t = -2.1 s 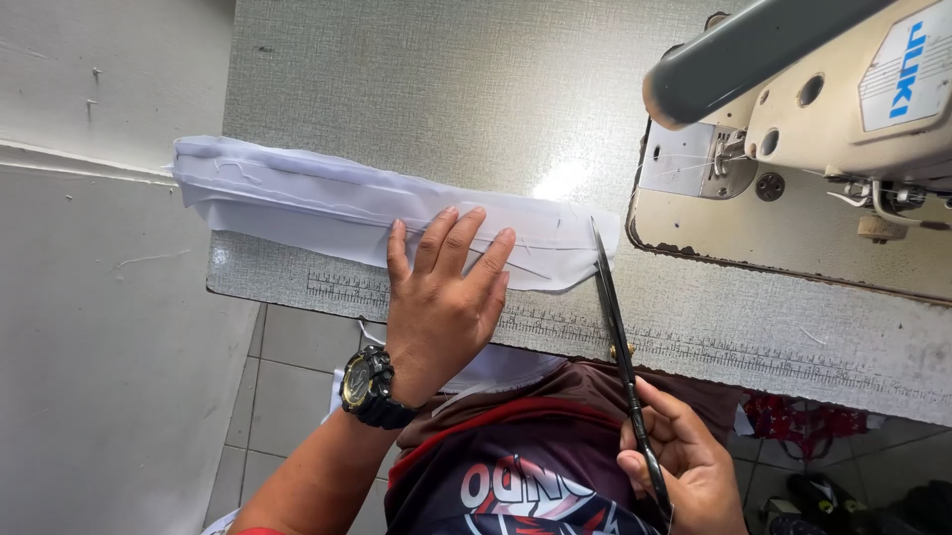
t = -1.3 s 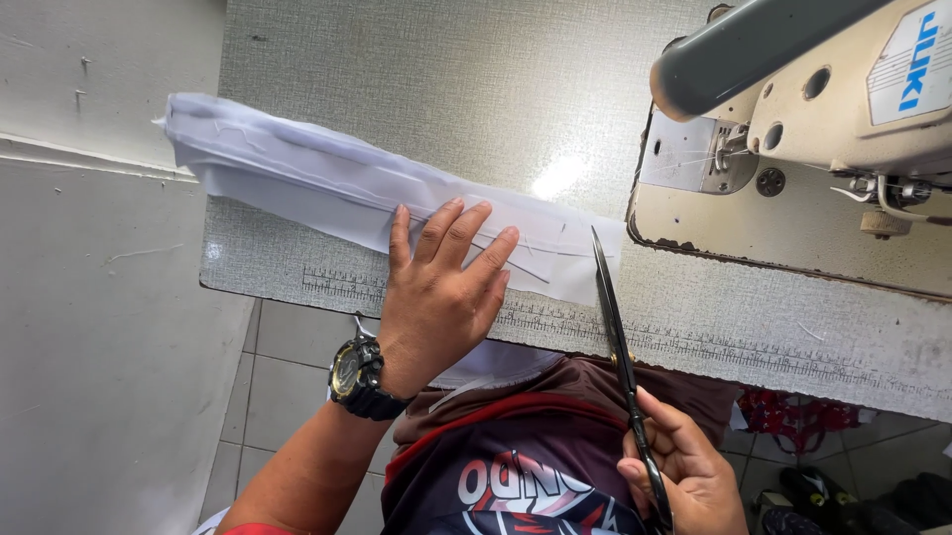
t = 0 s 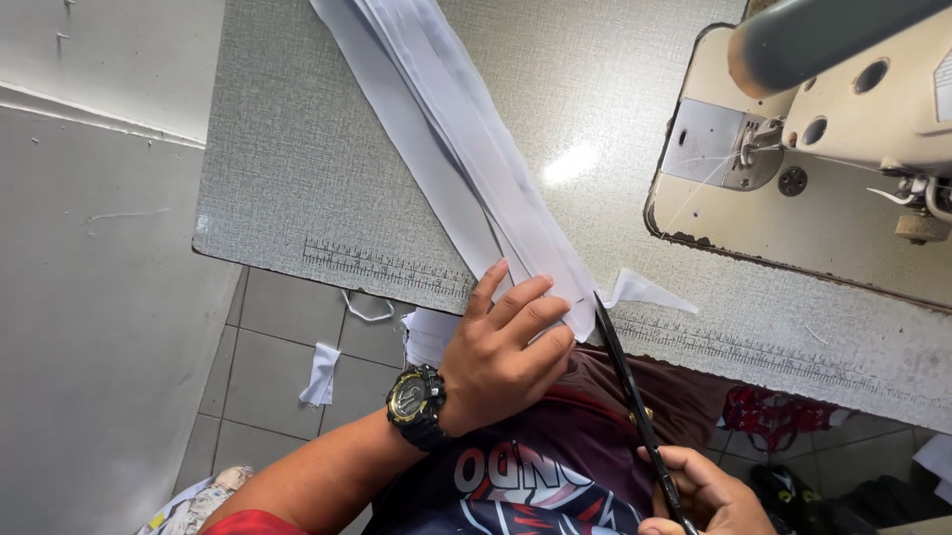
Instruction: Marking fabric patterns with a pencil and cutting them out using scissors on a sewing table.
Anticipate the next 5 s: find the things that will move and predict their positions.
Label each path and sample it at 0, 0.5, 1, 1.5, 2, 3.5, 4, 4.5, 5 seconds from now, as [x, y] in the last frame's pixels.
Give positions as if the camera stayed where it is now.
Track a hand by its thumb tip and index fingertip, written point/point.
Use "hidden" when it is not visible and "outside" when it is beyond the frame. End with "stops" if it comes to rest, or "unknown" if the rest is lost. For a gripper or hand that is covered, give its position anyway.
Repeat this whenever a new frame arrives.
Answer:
white fabric collar strip: [454, 141] [456, 149] [467, 152] [471, 162] [488, 193] [496, 216] [509, 227] [517, 241] [525, 253]
large black tailor's scissors: [641, 416] [635, 392] [634, 396] [638, 404] [644, 437] [626, 407] [616, 388] [623, 398] [612, 371]
left hand: [571, 336]/[562, 340] [568, 341]/[559, 349] [575, 361]/[563, 368] [575, 368]/[564, 376] [547, 352]/[562, 333] [572, 377]/[583, 369] [570, 374]/[580, 361] [558, 346]/[567, 360] [566, 366]/[580, 361]
right hand: [640, 529]/[645, 450] [629, 493]/[635, 429] [626, 493]/[632, 434] [630, 500]/[640, 449] outside/[649, 470] [613, 496]/[621, 450] [603, 474]/[608, 418] [618, 495]/[621, 441] [597, 465]/[606, 408]

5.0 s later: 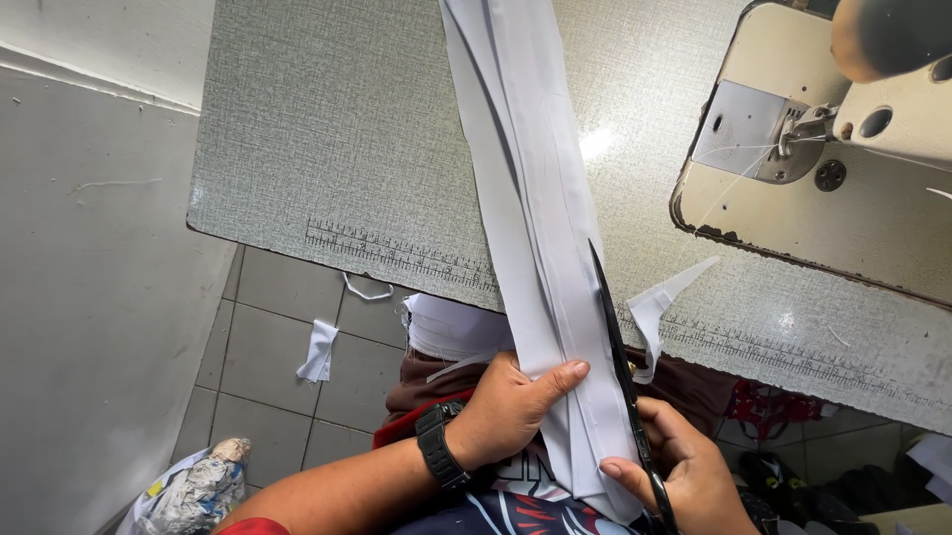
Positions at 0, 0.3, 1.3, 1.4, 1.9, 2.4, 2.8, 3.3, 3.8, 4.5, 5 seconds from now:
white fabric collar strip: [543, 245] [539, 259] [548, 275] [546, 281] [550, 298] [553, 327] [561, 332] [565, 337] [571, 352] [583, 382] [586, 363]
large black tailor's scissors: [623, 369] [632, 383] [629, 377] [624, 365] [634, 393] [623, 391] [623, 386] [623, 389] [620, 371] [627, 375] [626, 362]
left hand: [583, 366]/[595, 360] [591, 387]/[604, 374] [594, 382]/[604, 372] [595, 386]/[605, 368] [569, 336]/[581, 320] [586, 357]/[596, 332] [593, 375]/[605, 362] [574, 360]/[585, 343] [599, 384]/[604, 378] [587, 364]/[602, 367] [600, 377]/[602, 390]
right hand: [605, 464]/[616, 405] [634, 489]/[628, 438] [616, 476]/[620, 419] [610, 463]/[614, 401] [636, 495]/[640, 448] [614, 487]/[615, 425] [612, 481]/[613, 426] [616, 487]/[619, 440] [602, 468]/[608, 407] [610, 468]/[617, 412] [605, 454]/[612, 399]

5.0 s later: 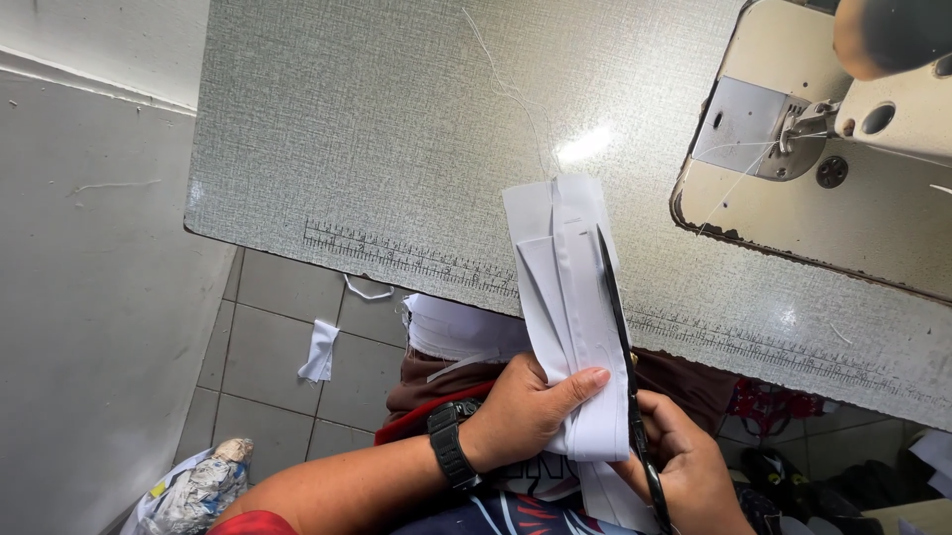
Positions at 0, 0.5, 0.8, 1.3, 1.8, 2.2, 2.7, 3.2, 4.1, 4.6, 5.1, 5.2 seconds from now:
white fabric collar strip: [586, 361] [586, 380] [583, 386] [558, 429] [546, 433] [531, 433] [514, 430] [511, 433] [539, 495] [553, 529] [746, 393] [739, 372]
large black tailor's scissors: [626, 360] [629, 353] [630, 364] [645, 378] [640, 365] [652, 368] [675, 369] [691, 371] outside outside stops
left hand: [601, 376]/[602, 388] [603, 404]/[611, 385] [605, 409]/[608, 380] [575, 411]/[581, 394] [562, 415]/[567, 409] [539, 409]/[538, 406] [521, 414]/[516, 412] [515, 421]/[504, 426] outside/[722, 511] outside/[700, 463] [722, 410]/[742, 372] [724, 360]/[711, 358]
right hand: [606, 453]/[613, 397] [609, 444]/[618, 386] [615, 455]/[619, 406] [628, 467]/[629, 424] [623, 454]/[628, 413] [645, 458]/[647, 407] [682, 459]/[675, 408] [700, 451]/[692, 421] [891, 346]/[919, 300] outside/[600, 271] [762, 426]/[724, 394] [768, 422]/[887, 310]

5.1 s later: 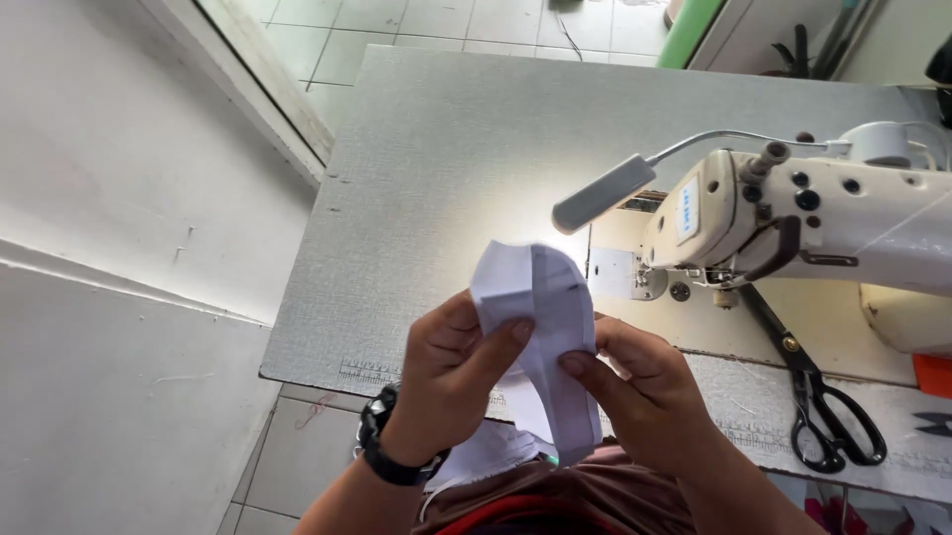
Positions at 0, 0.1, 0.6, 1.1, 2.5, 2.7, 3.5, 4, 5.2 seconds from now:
white fabric collar strip: [547, 334] [548, 330] [598, 415] [648, 453] [702, 448] [596, 391] [711, 486] [769, 462] [629, 379]
left hand: [524, 329]/[532, 316] [531, 318]/[530, 322] [603, 400]/[610, 403] [642, 407]/[636, 421] [475, 360]/[499, 346] [366, 275]/[375, 256] [728, 406]/[746, 401] [760, 445]/[778, 434] [623, 367]/[586, 235]
right hand: [571, 360]/[553, 350] [572, 356]/[604, 298] [620, 406]/[628, 377] [672, 477]/[660, 494] unknown

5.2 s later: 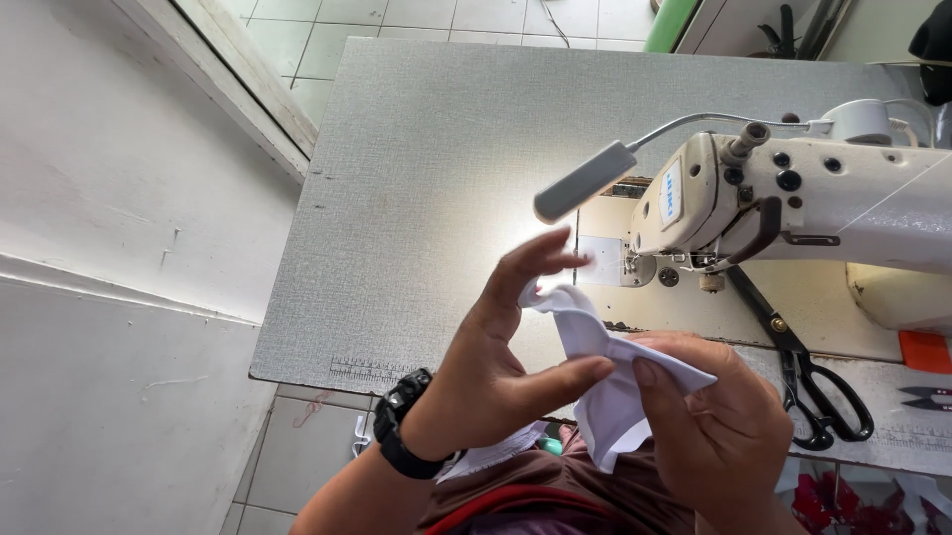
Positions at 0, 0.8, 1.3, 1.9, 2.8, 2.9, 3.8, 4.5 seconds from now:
white fabric collar strip: [613, 379] [503, 314] [573, 421] [623, 419] [622, 386] [620, 381] [618, 361] [629, 336]
left hand: [604, 369]/[564, 236] [488, 231]/[465, 250] [563, 300]/[535, 305] [613, 298]/[608, 274] [620, 332]/[617, 286] [618, 325]/[617, 279] [612, 298]/[622, 253] [613, 361]/[628, 332]
right hand: [647, 367]/[648, 343] [536, 379]/[527, 369] [608, 457]/[600, 456] [623, 336]/[625, 313] [625, 332]/[624, 306] [623, 325]/[624, 300] [626, 299]/[628, 279] [659, 390]/[666, 384]

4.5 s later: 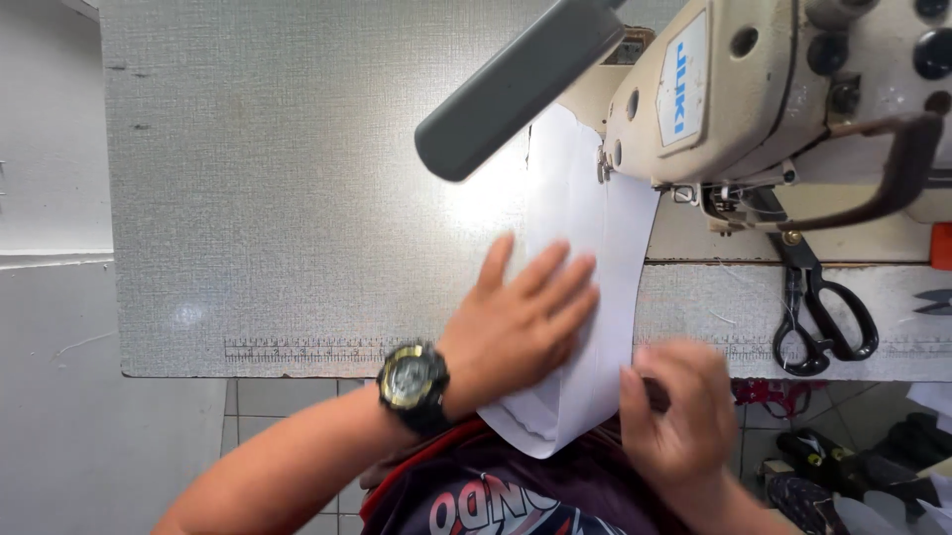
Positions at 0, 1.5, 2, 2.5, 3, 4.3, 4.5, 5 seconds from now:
white fabric collar strip: [595, 297] [585, 373] [579, 349] [577, 336] [575, 314] [576, 277] [583, 265] [587, 270]
left hand: [574, 331]/[594, 293] [603, 294]/[573, 299] [570, 281]/[565, 219] [568, 288]/[583, 236] [568, 230]/[580, 179] [570, 240]/[584, 179] [574, 267]/[592, 194] [560, 319]/[580, 236]
right hand: [631, 373]/[641, 364] [655, 340]/[654, 300] [604, 305]/[608, 260] [585, 311]/[601, 262] [587, 253]/[605, 211] [592, 253]/[605, 210] [590, 274]/[606, 221] [583, 327]/[602, 272]

